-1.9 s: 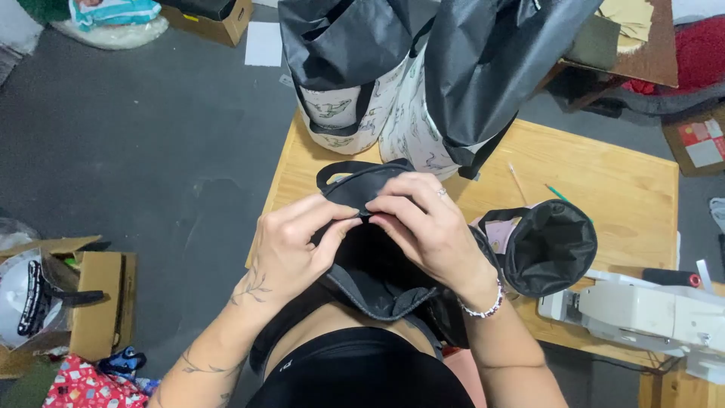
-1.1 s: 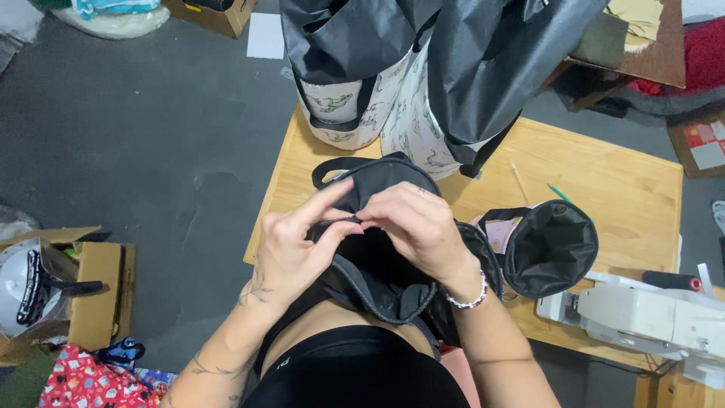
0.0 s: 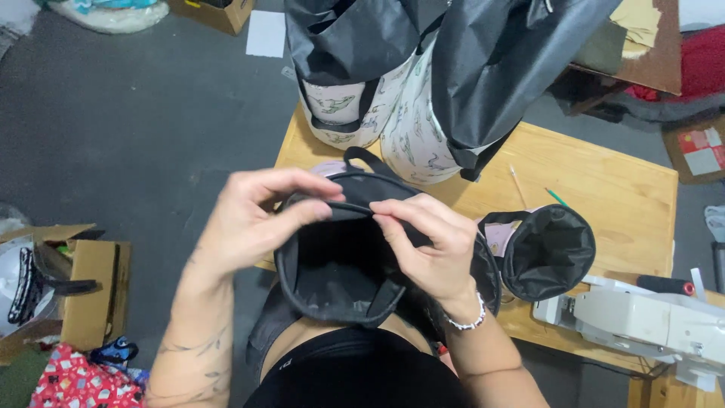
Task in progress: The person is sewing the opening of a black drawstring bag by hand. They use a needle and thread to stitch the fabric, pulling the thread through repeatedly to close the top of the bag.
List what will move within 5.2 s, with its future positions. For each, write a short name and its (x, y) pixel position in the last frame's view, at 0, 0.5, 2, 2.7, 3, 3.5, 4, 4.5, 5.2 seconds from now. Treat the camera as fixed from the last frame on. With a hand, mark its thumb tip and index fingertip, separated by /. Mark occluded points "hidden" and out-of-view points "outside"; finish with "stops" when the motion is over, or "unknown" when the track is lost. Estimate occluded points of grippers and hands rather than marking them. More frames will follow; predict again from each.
pink patterned bag with black drawstring top: (351, 238) (344, 234) (349, 231) (355, 228) (354, 225) (353, 227) (348, 226) stops
left hand: (332, 207)/(342, 189) (363, 231)/(367, 177) (356, 245)/(353, 214) (373, 235)/(367, 216) (354, 232)/(359, 216) (358, 236)/(362, 227) (364, 240)/(365, 235) (356, 240)/(363, 238) (354, 240)/(357, 226)
right hand: (378, 208)/(373, 209) (370, 231)/(361, 210) (370, 260)/(364, 244) (377, 229)/(380, 224) (381, 219)/(385, 216) (381, 223)/(381, 225) (384, 220)/(382, 227) (388, 222)/(387, 229) (383, 221)/(380, 225)

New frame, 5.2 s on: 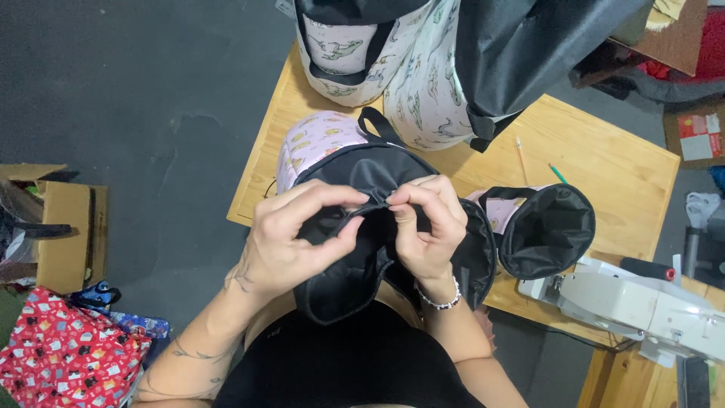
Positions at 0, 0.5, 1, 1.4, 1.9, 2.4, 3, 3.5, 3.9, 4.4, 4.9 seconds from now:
pink patterned bag with black drawstring top: (353, 198) (352, 198) (352, 198) (351, 196) (355, 194) (355, 195) (355, 199) (357, 204) (359, 209) (353, 230) (360, 214)
thin black drawstring cord: hidden (236, 202) (239, 204) (253, 196) hidden hidden hidden hidden hidden hidden hidden
thin metal threading pin: hidden hidden hidden hidden hidden hidden (353, 201) (347, 197) (328, 199) hidden hidden
left hand: (362, 218)/(367, 202) (352, 220)/(354, 216) (354, 219)/(348, 213) (355, 217)/(355, 213) (351, 220)/(353, 198) (357, 224)/(352, 202) (358, 215)/(340, 175) (343, 200)/(340, 196) (319, 202)/(315, 202) (267, 217)/(257, 220) (320, 203)/(313, 203)
right hand: (395, 197)/(389, 201) (387, 201)/(384, 203) (387, 197)/(381, 200) (378, 200)/(373, 206) (383, 198)/(381, 200) (384, 198)/(382, 200) (370, 207)/(375, 204) (380, 204)/(380, 203) (389, 212)/(388, 213) (409, 222)/(412, 219) (338, 204)/(332, 208)

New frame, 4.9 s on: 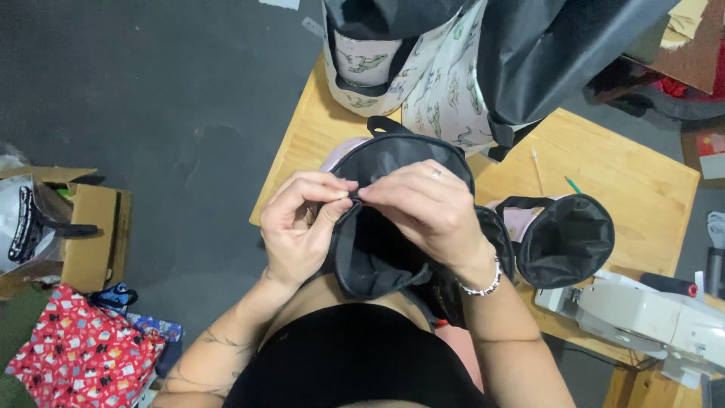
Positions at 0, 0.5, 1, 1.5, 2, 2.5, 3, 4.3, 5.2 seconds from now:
pink patterned bag with black drawstring top: (387, 206) (389, 197) (390, 195) (384, 193) (380, 197) (384, 188) (377, 185) (378, 175) (371, 183)
left hand: (349, 196)/(342, 196) (342, 175)/(341, 176) (348, 174)/(341, 177) (327, 174)/(324, 179) (275, 164)/(271, 172) (326, 175)/(317, 180) (333, 184)/(332, 192) (324, 174)/(324, 184) (324, 163)/(324, 172)
right hand: (368, 195)/(362, 199) (405, 180)/(398, 182) (420, 185)/(417, 179) (407, 183)/(405, 173) (452, 219)/(447, 211) (399, 225)/(408, 213) (356, 183)/(359, 186) (347, 184)/(344, 178) (357, 181)/(352, 164)

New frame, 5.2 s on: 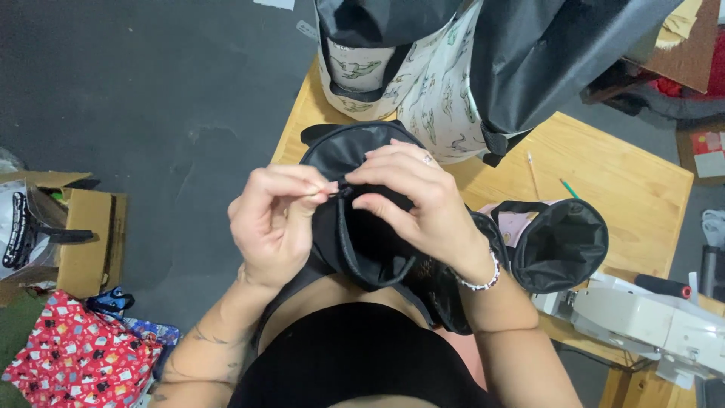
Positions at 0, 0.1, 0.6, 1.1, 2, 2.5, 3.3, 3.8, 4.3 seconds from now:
pink patterned bag with black drawstring top: (365, 202) (370, 202) (376, 201) (372, 204) (374, 222) (388, 222) (386, 215) (391, 216) (399, 206)
thin metal threading pin: hidden hidden (351, 177) (317, 189) (255, 211) (307, 202) (308, 211) (265, 222) hidden
left hand: (318, 183)/(318, 193) (332, 180)/(328, 187) (363, 189)/(350, 153) (355, 199)/(360, 199) (289, 195)/(293, 201) (346, 203)/(345, 201) (337, 205)/(344, 213) (310, 216)/(307, 223) (388, 185)/(386, 181)
right hand: (351, 199)/(347, 182) (346, 206)/(343, 184) (356, 190)/(353, 188) (353, 204)/(347, 208) (393, 224)/(385, 219) (399, 222)/(403, 191) (368, 208)/(374, 202) (387, 210)/(393, 202) (375, 186)/(374, 185)

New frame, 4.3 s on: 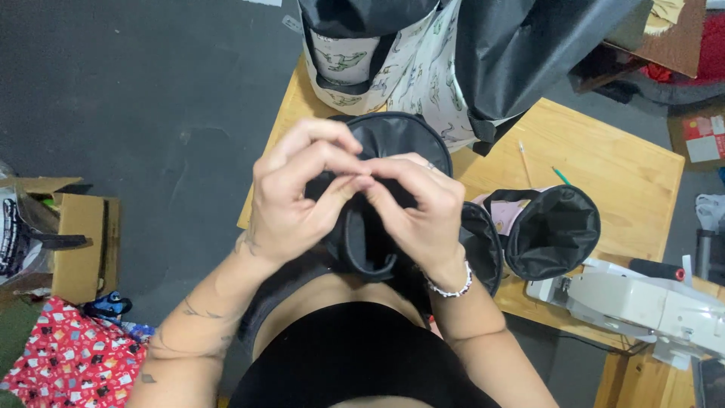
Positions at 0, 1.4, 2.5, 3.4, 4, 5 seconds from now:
pink patterned bag with black drawstring top: (383, 193) (309, 141) (301, 140) (315, 155) (304, 143) (288, 145)
thin black drawstring cord: hidden (234, 110) (247, 152) (284, 150) (271, 134) (265, 170)
thin metal threading pin: hidden (370, 126) (311, 137) (257, 138) (256, 113) (243, 116)
left hand: (370, 171)/(367, 167) (178, 82)/(183, 118) (293, 151)/(298, 146) (283, 112)/(314, 131) (253, 126)/(272, 137) (261, 142)/(271, 161)
right hand: (359, 173)/(358, 173) (329, 138)/(331, 132) (293, 138)/(289, 131) (336, 169)/(351, 148) (271, 185)/(279, 170) (304, 173)/(304, 173)

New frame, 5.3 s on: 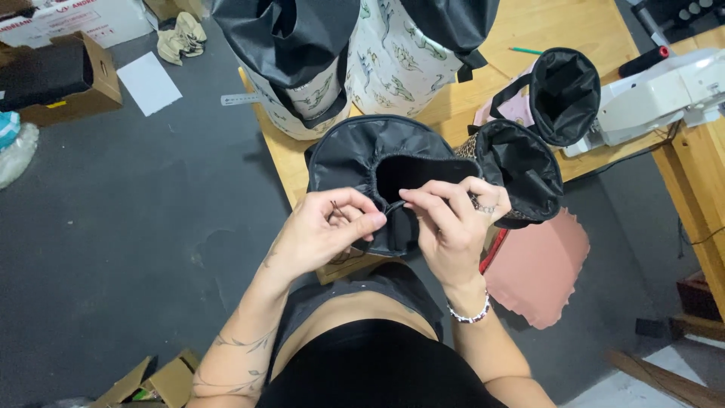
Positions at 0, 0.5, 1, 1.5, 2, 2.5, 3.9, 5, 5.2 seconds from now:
pink patterned bag with black drawstring top: (383, 184) (383, 183) (384, 197) (388, 209) (385, 215) (387, 208) (396, 206) (454, 181) (458, 180)
thin black drawstring cord: (391, 209) (375, 233) (394, 247) (418, 257) (416, 259) (414, 250) (414, 227) (515, 221) hidden
thin metal threading pin: (338, 210) (337, 228) (389, 258) (444, 290) (456, 302) (455, 297) hidden hidden hidden
left hand: (381, 223)/(379, 217) (383, 235)/(386, 231) (360, 270)/(372, 245) (410, 235)/(407, 236) (414, 246)/(412, 247) (408, 236)/(408, 235) (412, 224)/(399, 207) (436, 177)/(412, 170) (443, 181)/(403, 171)
right hand: (409, 192)/(403, 194) (384, 233)/(376, 220) (407, 227)/(403, 232) (424, 247)/(421, 244) (447, 271)/(441, 266) (452, 276)/(447, 271) (419, 218)/(416, 221) (535, 196)/(513, 219) (531, 193)/(518, 216)

